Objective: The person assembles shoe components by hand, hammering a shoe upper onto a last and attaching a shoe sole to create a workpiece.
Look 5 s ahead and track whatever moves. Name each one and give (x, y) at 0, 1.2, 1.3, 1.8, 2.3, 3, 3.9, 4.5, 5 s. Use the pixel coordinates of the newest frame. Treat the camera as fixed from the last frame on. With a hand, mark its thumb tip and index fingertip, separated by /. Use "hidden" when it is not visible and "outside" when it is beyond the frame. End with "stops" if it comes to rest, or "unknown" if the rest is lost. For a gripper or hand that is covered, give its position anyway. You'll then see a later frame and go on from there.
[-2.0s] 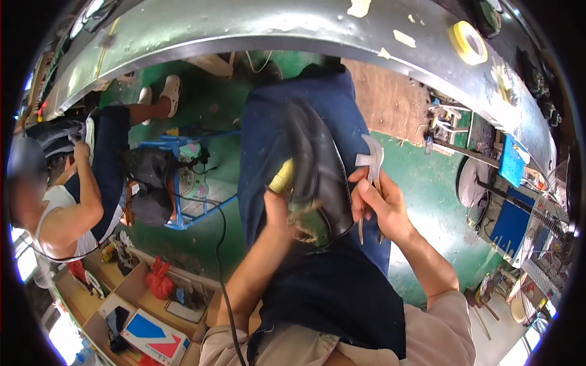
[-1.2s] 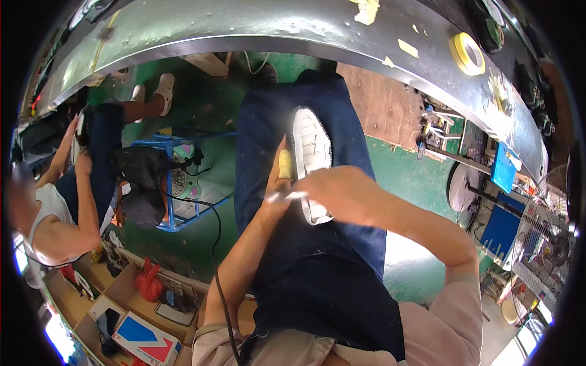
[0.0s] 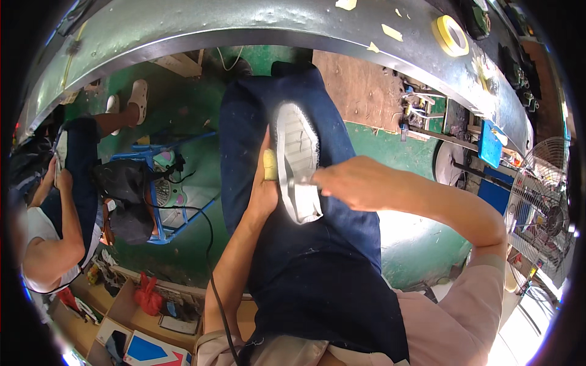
black leather shoe on green last: (297, 163) (287, 164) (290, 164) (292, 164) (299, 161) (288, 168) (287, 161) (290, 168) (293, 132)
metal lasting pliers with hammer head: (309, 181) (308, 193) (315, 195) (326, 213) (304, 188) (300, 158) (352, 167) (388, 39) (395, 16)
left hand: (270, 159)/(269, 133) (277, 168)/(268, 138) (275, 170)/(264, 142) (293, 180)/(267, 143) (315, 200)/(266, 146) (263, 147)/(271, 129) (272, 134)/(278, 130) (254, 142)/(293, 141) (280, 143)/(253, 113)
right hand: (331, 192)/(329, 184) (317, 205)/(324, 188) (325, 206)/(334, 202) (328, 214)/(341, 222) (315, 200)/(323, 188) (304, 170)/(319, 173) (353, 158)/(337, 161) (387, 44)/(396, 31) (343, 201)/(320, 147)

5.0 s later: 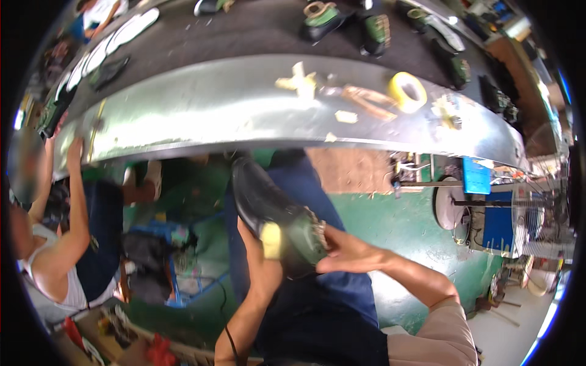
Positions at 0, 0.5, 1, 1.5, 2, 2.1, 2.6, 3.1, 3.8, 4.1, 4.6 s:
black leather shoe on green last: (279, 215) (429, 52) (361, 24) hidden hidden hidden hidden hidden hidden hidden hidden
black leather shoe on green last: (212, 5) (212, 5) (212, 5) (212, 5) (214, 4) (192, 29) (181, 98) (171, 93) (185, 104) stops
black leather shoe on green last: hidden outside outside outside outside outside outside outside (272, 240) (277, 249) (286, 247)
left hand: (267, 227)/(246, 203) (225, 163)/(223, 140) (211, 122)/(201, 105) (210, 110)/(205, 91) (210, 115)/(197, 97) (199, 109)/(174, 97) (205, 115)/(185, 105) (196, 105)/(180, 103) (259, 230)/(260, 217) (259, 235)/(264, 224) (263, 234)/(263, 220)
right hand: (315, 268)/(301, 226) (428, 44)/(428, 51) (361, 8)/outside (211, 18)/outside (223, 12)/outside (212, 40)/(203, 21) outside (269, 3)/outside (281, 239)/(283, 201) (297, 259)/(293, 226) (313, 256)/(298, 224)

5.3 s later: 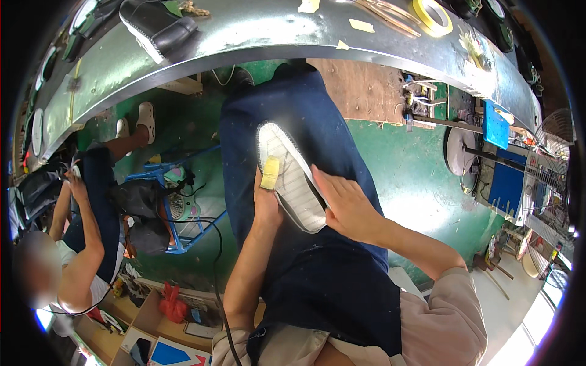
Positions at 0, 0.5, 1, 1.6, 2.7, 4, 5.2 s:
metal lasting pliers with hammer head: (385, 13) (385, 13) (355, 8) (329, 124) (314, 147) (312, 159) (308, 183)
black leather shoe on green last: (291, 178) (298, 162) (280, 162) (284, 153) (297, 162) (289, 167) (299, 166)
left hand: (269, 168)/(271, 152) (264, 151)/(286, 145) (244, 151)/(274, 139) (277, 125)/(260, 101) (280, 139)/(280, 113) (273, 130)/(279, 108) (281, 174)/(269, 137)
right hand: (332, 207)/(316, 168) (338, 187)/(326, 173) (358, 20)/outside (316, 142)/(317, 133) (317, 162)/(325, 155) (325, 171)/(331, 160) (338, 198)/(339, 190)

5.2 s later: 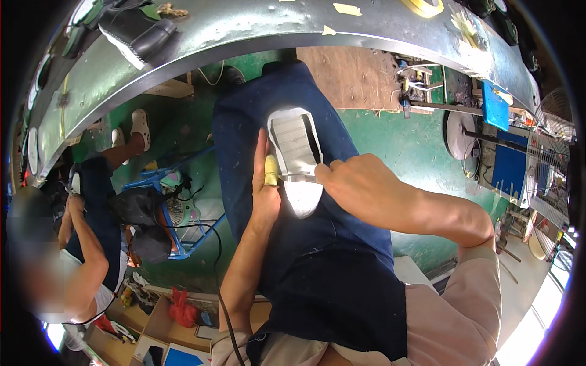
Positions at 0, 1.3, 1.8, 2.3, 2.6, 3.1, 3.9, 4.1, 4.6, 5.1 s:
metal lasting pliers with hammer head: (307, 178) (289, 149) (317, 193) (305, 177) (354, 165) (323, 169) (306, 178) (302, 179) (325, 199) (333, 202)
black leather shoe on green last: (297, 160) (293, 163) (295, 158) (303, 155) (297, 158) (293, 159) (293, 159) (282, 159) (295, 159) (291, 159)
left hand: (279, 170)/(264, 133) (287, 174)/(260, 123) (291, 160)/(261, 121) (306, 192)/(290, 164) (305, 193)/(284, 165) (259, 155)/(272, 137) (276, 168)/(267, 140) (277, 174)/(271, 149) (283, 174)/(276, 146) (309, 193)/(255, 149)
right hand: (339, 191)/(339, 182) (299, 162)/(309, 149) (324, 207)/(334, 200) (319, 189)/(325, 177) (352, 164)/(351, 168) (328, 180)/(329, 175) (305, 188)/(319, 179) (297, 182)/(310, 186) (322, 198)/(337, 202) (341, 218)/(353, 205)

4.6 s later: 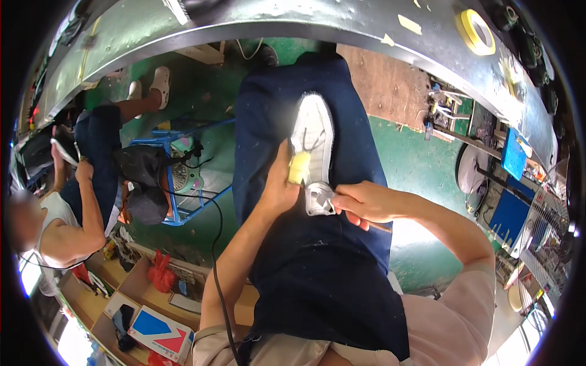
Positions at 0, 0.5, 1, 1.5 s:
metal lasting pliers with hammer head: (334, 200) (341, 205) (329, 167) (338, 151)
left hand: (297, 166)/(297, 137) (320, 191)/(277, 135) (283, 134)/(298, 117) (313, 146)/(306, 121)
right hand: (332, 199)/(345, 206) (346, 223)/(359, 213) (330, 162)/(332, 176) (340, 173)/(348, 170)

